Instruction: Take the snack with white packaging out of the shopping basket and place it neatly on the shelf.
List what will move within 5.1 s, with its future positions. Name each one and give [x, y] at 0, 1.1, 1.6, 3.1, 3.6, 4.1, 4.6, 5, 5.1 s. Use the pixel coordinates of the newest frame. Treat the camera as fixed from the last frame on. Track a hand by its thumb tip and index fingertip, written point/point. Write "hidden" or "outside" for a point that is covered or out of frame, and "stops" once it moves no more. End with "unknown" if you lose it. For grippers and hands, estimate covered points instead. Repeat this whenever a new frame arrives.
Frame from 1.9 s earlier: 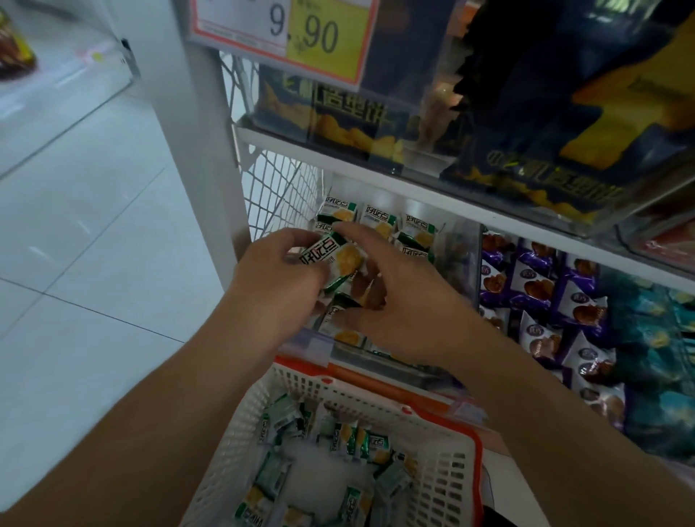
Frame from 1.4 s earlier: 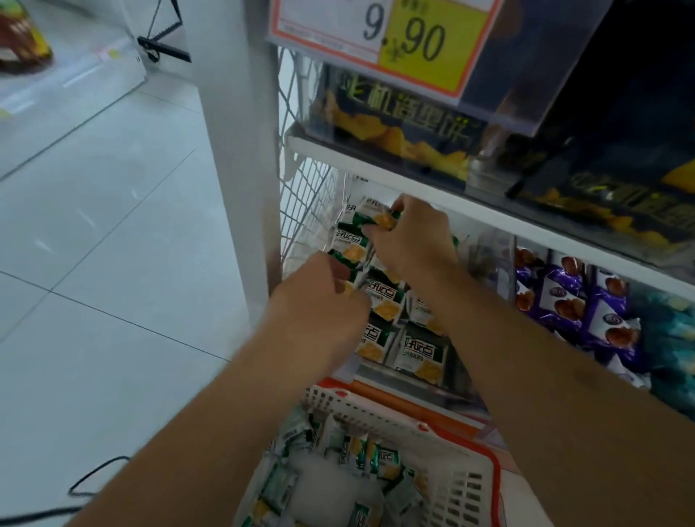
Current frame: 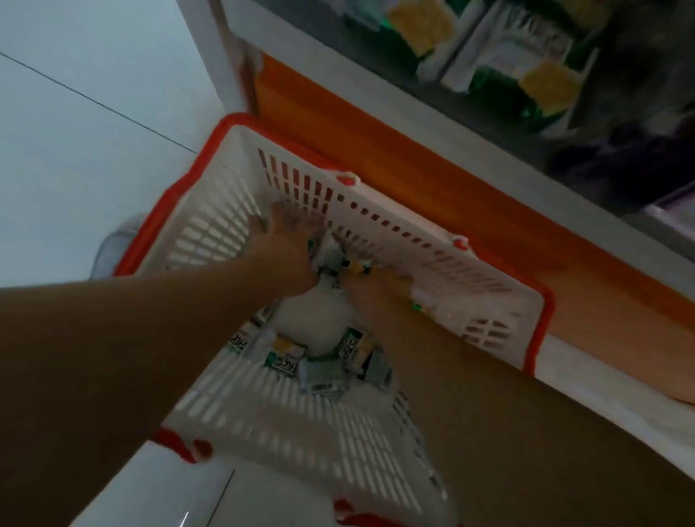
white and green cracker packet: [358, 267] [388, 289] hidden hidden hidden outside outside stops
bunch of white and green cracker packets: [321, 252] [267, 227] hidden outside outside outside outside outside outside
left hand: [315, 271]/[318, 215] [296, 268]/[319, 201] unknown
right hand: [345, 264]/[378, 259] [376, 280]/[427, 288] unknown

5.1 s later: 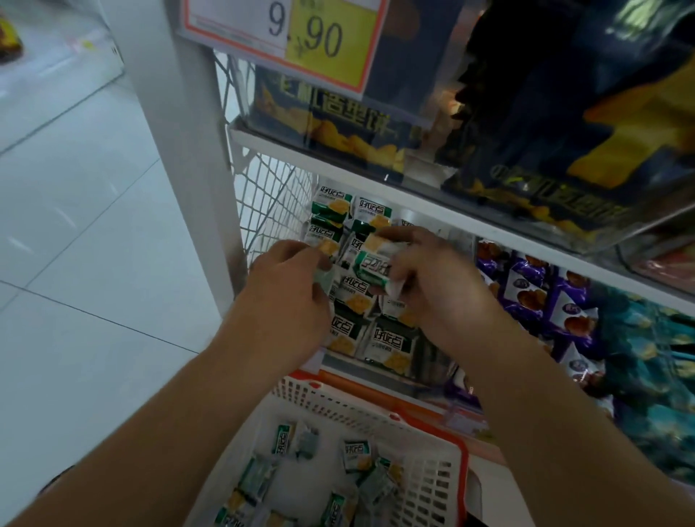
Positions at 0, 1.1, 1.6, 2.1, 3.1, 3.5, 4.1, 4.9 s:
white and green cracker packet: [379, 263] [354, 265] [396, 233] [388, 242] [411, 221] hidden hidden hidden
white and green cracker packet: hidden hidden hidden hidden [348, 251] [392, 237] [412, 227] [412, 227]
white and green cracker packet: hidden hidden hidden hidden hidden hidden [316, 254] [327, 242]
left hand: [315, 282]/[330, 261] [348, 252]/[340, 241] [338, 264]/[334, 251] [308, 279]/[329, 259] [336, 258]/[328, 255] [330, 290]/[333, 256] [325, 303]/[333, 280] [337, 274]/[330, 251]
right hand: [388, 282]/[368, 238] [366, 308]/[351, 245] [398, 250]/[406, 220] [400, 240]/[400, 227] [366, 231]/[358, 245] [388, 266]/[402, 256] [319, 272]/[311, 240] [326, 255]/[335, 237]

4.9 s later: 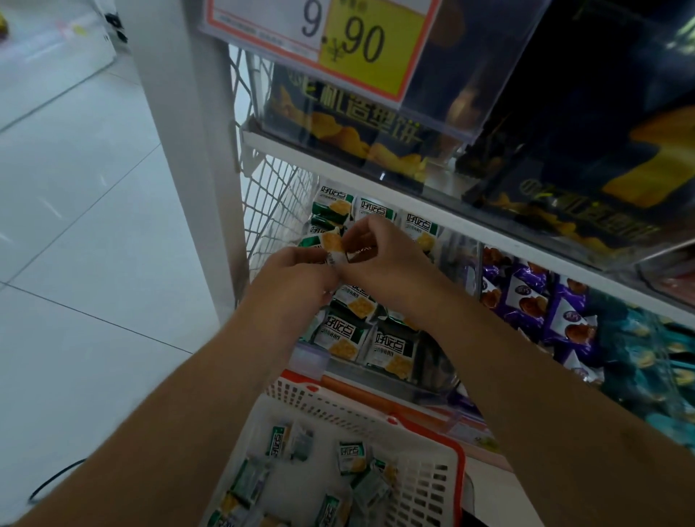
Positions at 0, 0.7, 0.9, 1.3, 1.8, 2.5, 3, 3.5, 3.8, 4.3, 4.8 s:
white and green cracker packet: [333, 247] [339, 269] [332, 268] [356, 246] [373, 240] stops
white and green cracker packet: hidden hidden hidden hidden [327, 293] [336, 265] [332, 279] [318, 232] [320, 224] [324, 229] [324, 229]
left hand: [343, 280]/[335, 255] [320, 288]/[326, 260] [320, 293]/[323, 255] [306, 308]/[312, 296] [312, 279]/[308, 244] [333, 275]/[343, 249] [319, 262]/[325, 252] [330, 258]/[317, 247] [327, 271]/[339, 266] [340, 438]/[349, 446] [278, 516]/[258, 447]
right hand: [330, 258]/[340, 240] [348, 293]/[328, 256] [334, 288]/[326, 256] [374, 268]/[362, 238] [304, 317]/[315, 296] [329, 299]/[330, 237] [356, 317]/[305, 251] [316, 253]/[330, 216] [317, 249]/[337, 211] [384, 460]/[357, 472] [351, 484]/[368, 454]

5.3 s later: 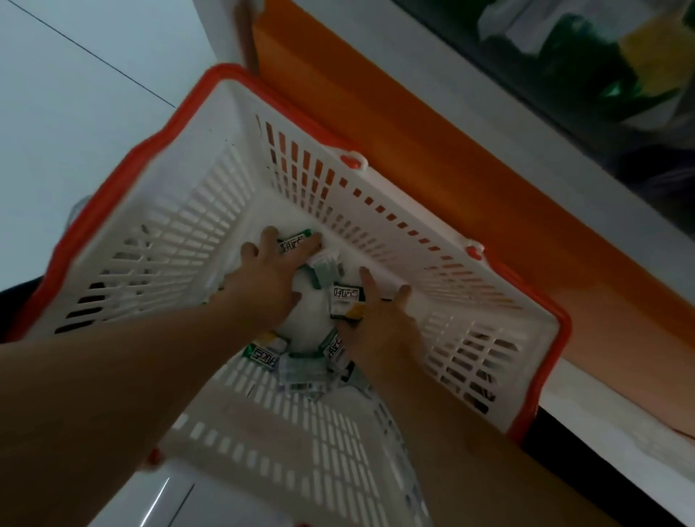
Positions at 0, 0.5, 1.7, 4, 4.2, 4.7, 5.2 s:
white and green cracker packet: [294, 243] [312, 265] hidden hidden hidden hidden hidden
right hand: [337, 316]/[365, 268] [352, 321]/[356, 292] unknown

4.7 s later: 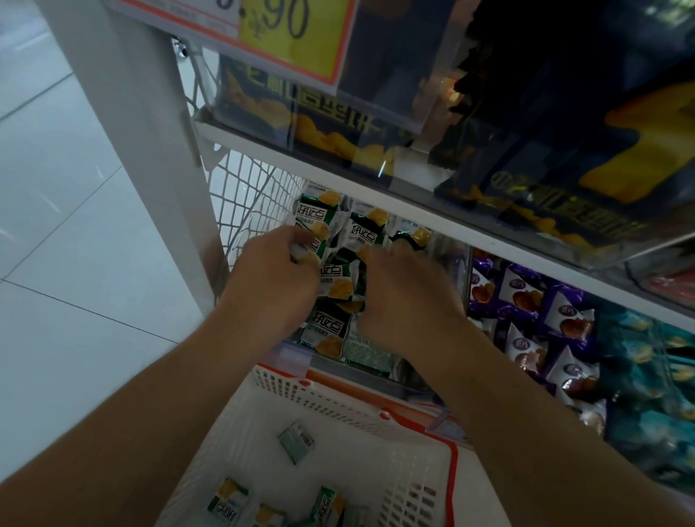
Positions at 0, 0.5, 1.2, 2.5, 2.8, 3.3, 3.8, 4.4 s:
white and green cracker packet: hidden hidden hidden [350, 287] [358, 301] [380, 292] hidden hidden
left hand: [304, 255]/[315, 227] [302, 275]/[308, 238] [336, 294]/[314, 275] [343, 285]/[336, 266] [353, 295]/[343, 282] [296, 317]/[313, 297] [322, 321]/[304, 297] [299, 309]/[318, 262]
right hand: [368, 314]/[371, 265] [357, 309]/[360, 248] [367, 322]/[363, 272] [368, 289]/[350, 263] [335, 329]/[338, 280] [399, 331]/[395, 334] [357, 315]/[356, 308] [338, 313]/[328, 285]

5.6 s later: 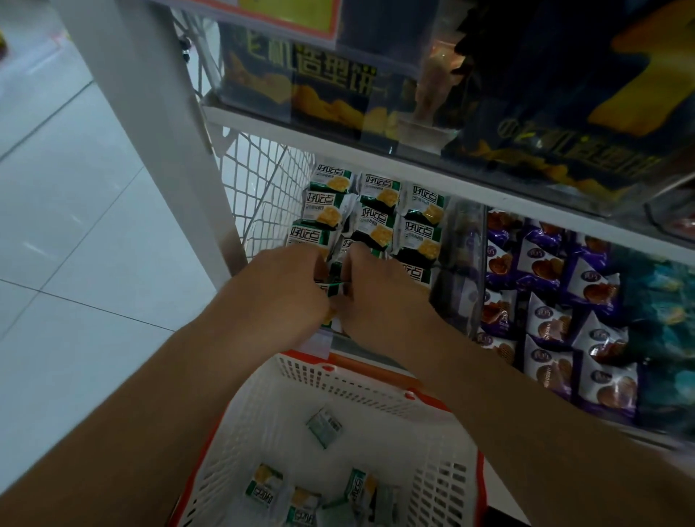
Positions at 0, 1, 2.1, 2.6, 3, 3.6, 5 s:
bunch of white and green cracker packets: [350, 500] [350, 500] [350, 518] [344, 497] [340, 429] [365, 235] [312, 236]
left hand: [308, 290]/[321, 272] [329, 298]/[341, 298] outside/[339, 508] [330, 507]/[327, 481] [348, 476]/[344, 409] [338, 256]/[332, 206] [313, 242]/[314, 230]
right hand: [339, 295]/[346, 278] [365, 305]/[340, 308] [366, 523]/[359, 483] [359, 516]/[353, 484] [388, 466]/[358, 389] [390, 250]/[391, 204] [342, 295]/[349, 269]

